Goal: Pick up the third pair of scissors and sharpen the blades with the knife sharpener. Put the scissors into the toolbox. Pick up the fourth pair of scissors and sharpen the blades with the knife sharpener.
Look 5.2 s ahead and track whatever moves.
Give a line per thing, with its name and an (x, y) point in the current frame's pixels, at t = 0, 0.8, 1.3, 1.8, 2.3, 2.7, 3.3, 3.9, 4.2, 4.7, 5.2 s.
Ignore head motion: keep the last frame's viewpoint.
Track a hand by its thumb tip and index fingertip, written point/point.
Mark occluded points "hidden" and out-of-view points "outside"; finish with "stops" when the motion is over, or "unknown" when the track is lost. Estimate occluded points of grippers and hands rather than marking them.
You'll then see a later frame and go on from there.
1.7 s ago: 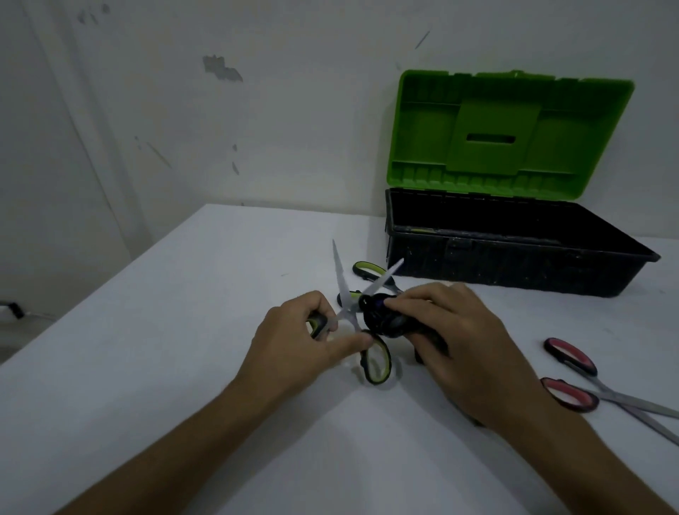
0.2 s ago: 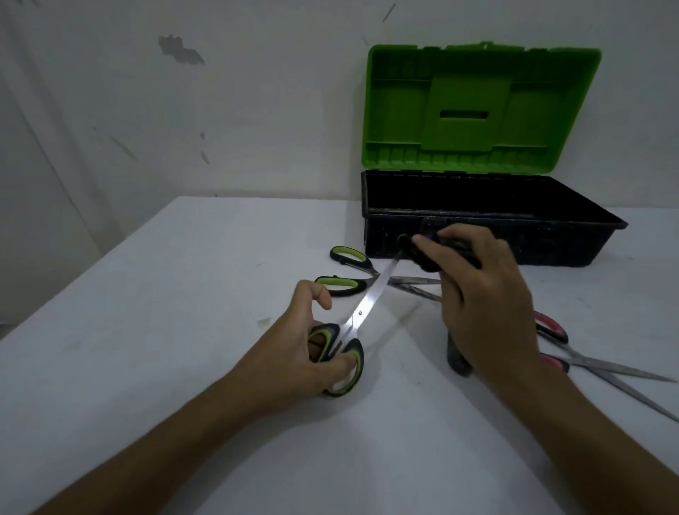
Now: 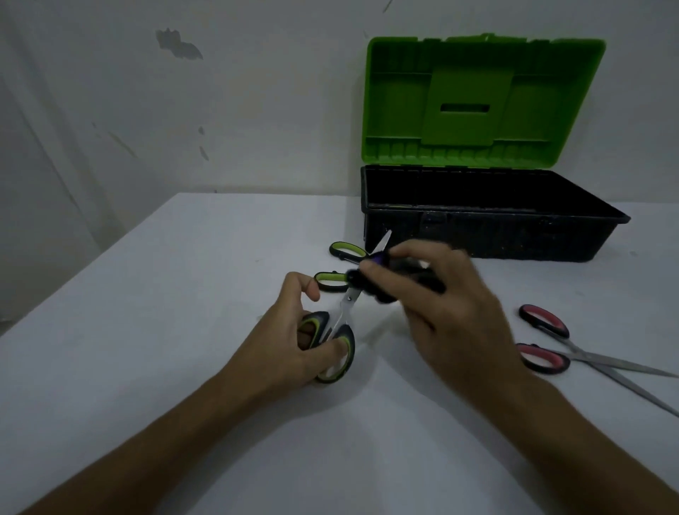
small green and black scissors: (342, 315) (347, 327) (342, 324) (334, 337) (338, 341) (343, 330) (337, 329) (420, 185) (449, 189) (449, 206) (440, 205)
dark grey and purple cloth: (395, 276) (406, 278) (389, 282) (363, 312) (377, 312) (394, 291) (380, 295) (534, 199) (546, 201) (554, 206) (533, 218)
left hand: (347, 339)/(324, 299) (375, 354)/(339, 348) (365, 345)/(334, 348) (364, 342)/(341, 338) (374, 353)/(345, 344) (370, 347)/(341, 347) (369, 348)/(337, 342) (427, 172)/(414, 201) (458, 180)/(445, 192) (458, 192)/(456, 193) (418, 170)/(419, 173)
right hand: (406, 283)/(373, 256) (419, 288)/(383, 263) (404, 291)/(372, 269) (381, 314)/(354, 283) (397, 311)/(363, 292) (410, 296)/(381, 278) (401, 303)/(364, 288) (499, 171)/(494, 140) (502, 180)/(495, 159) (502, 186)/(500, 174) (483, 181)/(489, 164)

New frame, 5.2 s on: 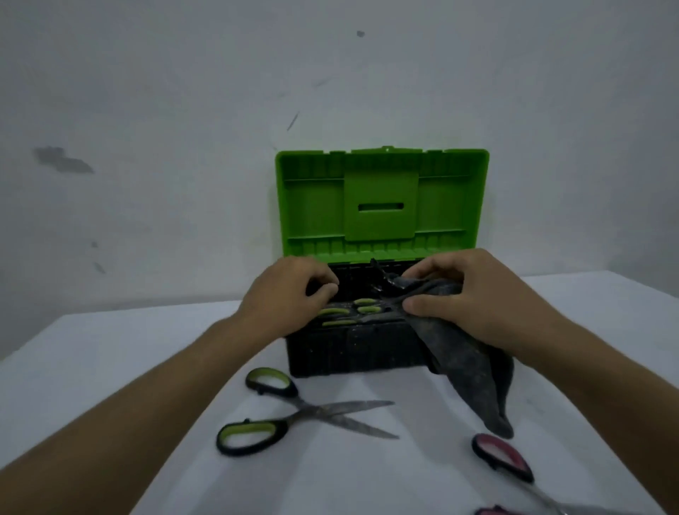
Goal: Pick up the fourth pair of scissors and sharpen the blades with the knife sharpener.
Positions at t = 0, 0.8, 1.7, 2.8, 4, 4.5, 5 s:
large green and black scissors: (306, 412) (294, 420) (276, 423) (251, 425) (243, 421) (264, 436) (246, 420)
dark grey and purple cloth: (458, 342) (362, 494) (368, 418) (304, 420) (329, 396) (356, 387) (330, 408)
left hand: (335, 282)/(337, 283) (277, 445)/(270, 443) (261, 498)/(279, 467) (242, 466)/(259, 487) (226, 459)/(231, 490) (239, 469)/(248, 473) (214, 463)/(242, 451)
right hand: (399, 301)/(402, 282) outside/(340, 387) (351, 414)/(357, 352) (299, 462)/(288, 401) (335, 442)/(317, 392) (357, 430)/(342, 381) (329, 455)/(316, 396)

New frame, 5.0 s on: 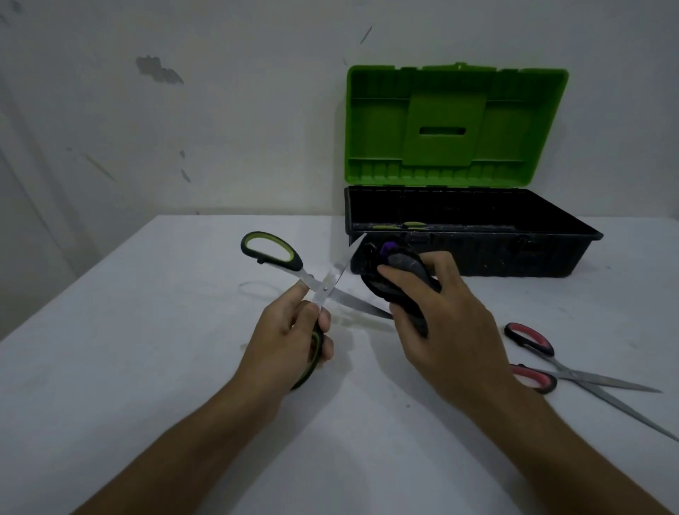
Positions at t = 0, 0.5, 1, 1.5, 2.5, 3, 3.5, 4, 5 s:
large green and black scissors: (325, 289) (334, 293) (329, 290) (325, 284) (316, 274) (322, 286) (301, 271) (312, 287) (339, 305)
dark grey and purple cloth: (399, 276) (374, 299) (366, 306) (357, 309) (367, 306) (366, 315) (362, 308) (384, 286) (397, 285)
left hand: (310, 305)/(329, 301) (318, 303)/(334, 305) (320, 297)/(335, 297) (310, 293)/(328, 290) (302, 285)/(321, 279) (307, 292)/(325, 288) (290, 285)/(308, 280) (300, 293)/(320, 293) (326, 309)/(347, 311)
right hand: (395, 309)/(389, 265) (382, 332)/(359, 301) (381, 334)/(354, 288) (387, 332)/(343, 303) (395, 327)/(354, 301) (396, 333)/(350, 306) (392, 328)/(348, 299) (420, 300)/(379, 272) (430, 291)/(387, 271)

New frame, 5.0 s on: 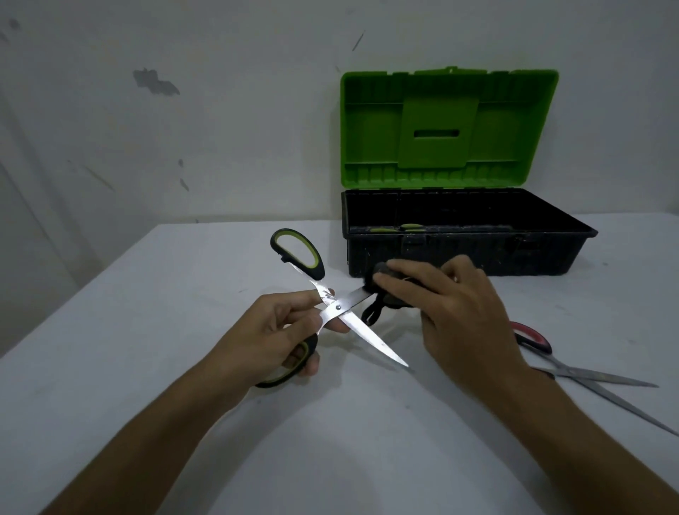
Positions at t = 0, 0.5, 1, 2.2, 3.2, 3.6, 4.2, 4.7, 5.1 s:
large green and black scissors: (336, 308) (328, 301) (332, 308) (336, 301) (339, 311) (335, 297) (337, 298) (313, 284) (327, 304)
dark grey and purple cloth: (394, 287) (403, 271) (391, 275) (357, 304) (374, 297) (394, 288) (408, 292) (420, 257) (390, 288)
left hand: (323, 312)/(345, 313) (314, 306)/(335, 303) (317, 311)/(337, 295) (326, 316)/(353, 286) (326, 317)/(336, 285) (318, 308)/(320, 274) (321, 307)/(328, 266) (297, 296)/(299, 290) (308, 312)/(315, 314)
right hand: (426, 292)/(383, 273) (435, 281)/(392, 256) (424, 285)/(382, 259) (375, 313)/(338, 296) (399, 309)/(360, 285) (421, 299)/(379, 279) (433, 310)/(391, 283) (448, 275)/(414, 235) (413, 300)/(377, 266)

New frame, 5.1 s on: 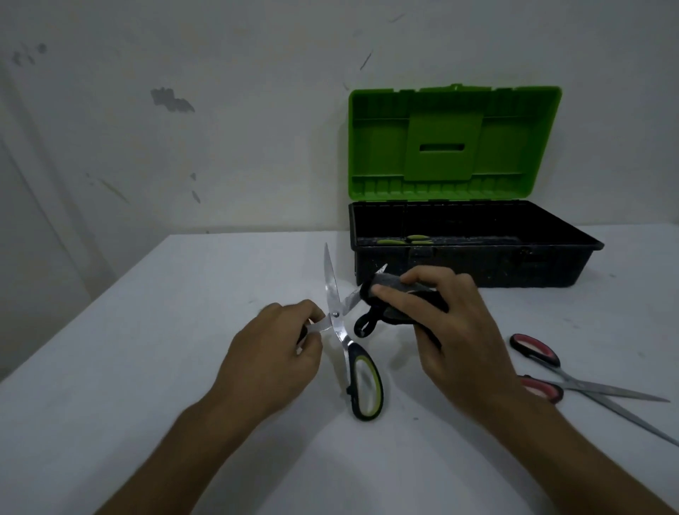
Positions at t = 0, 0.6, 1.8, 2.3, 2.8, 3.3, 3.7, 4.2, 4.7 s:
large green and black scissors: (336, 316) (347, 330) (355, 328) (346, 332) (350, 326) (344, 325) (358, 330) (348, 318) (357, 315)
dark grey and purple cloth: (398, 301) (383, 309) (413, 289) (398, 307) (422, 296) (376, 298) (435, 279) (427, 281) (420, 286)
left hand: (318, 324)/(325, 326) (362, 342)/(325, 357) (369, 349)/(337, 361) (359, 346)/(324, 361) (363, 345)/(332, 358) (355, 342)/(325, 357) (366, 347)/(338, 358) (368, 354)/(355, 341) (371, 343)/(379, 323)
right hand: (421, 313)/(385, 279) (413, 318)/(369, 299) (429, 304)/(414, 275) (381, 342)/(384, 284) (421, 298)/(423, 246) (382, 328)/(366, 279) (445, 286)/(437, 243) (438, 286)/(439, 238) (426, 290)/(429, 237)

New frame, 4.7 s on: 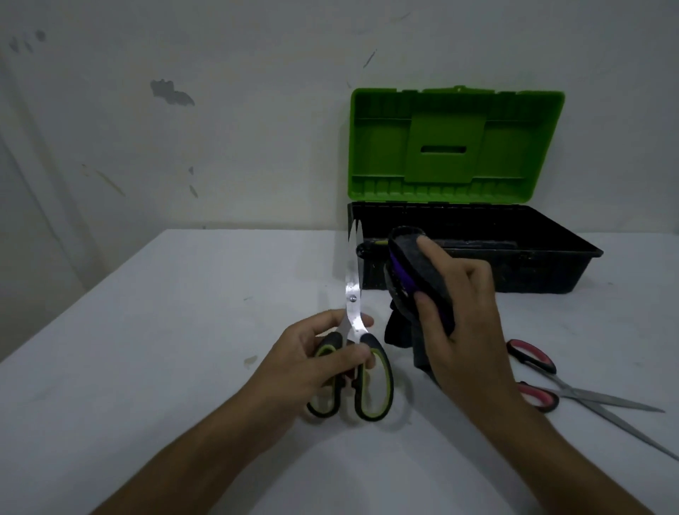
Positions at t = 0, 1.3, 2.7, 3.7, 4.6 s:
large green and black scissors: (353, 316) (363, 345) (360, 343) (363, 346) (438, 241)
dark grey and purple cloth: (418, 289) (368, 305) (380, 296) (376, 301) (516, 225)
left hand: (367, 345)/(375, 325) (374, 382)/(383, 370) (371, 381)/(375, 374) (368, 374)/(336, 324) (434, 240)/(414, 247)
right hand: (424, 293)/(429, 239) (407, 323)/(369, 287) (408, 322)/(383, 273) (404, 325)/(374, 295) (516, 215)/(483, 207)

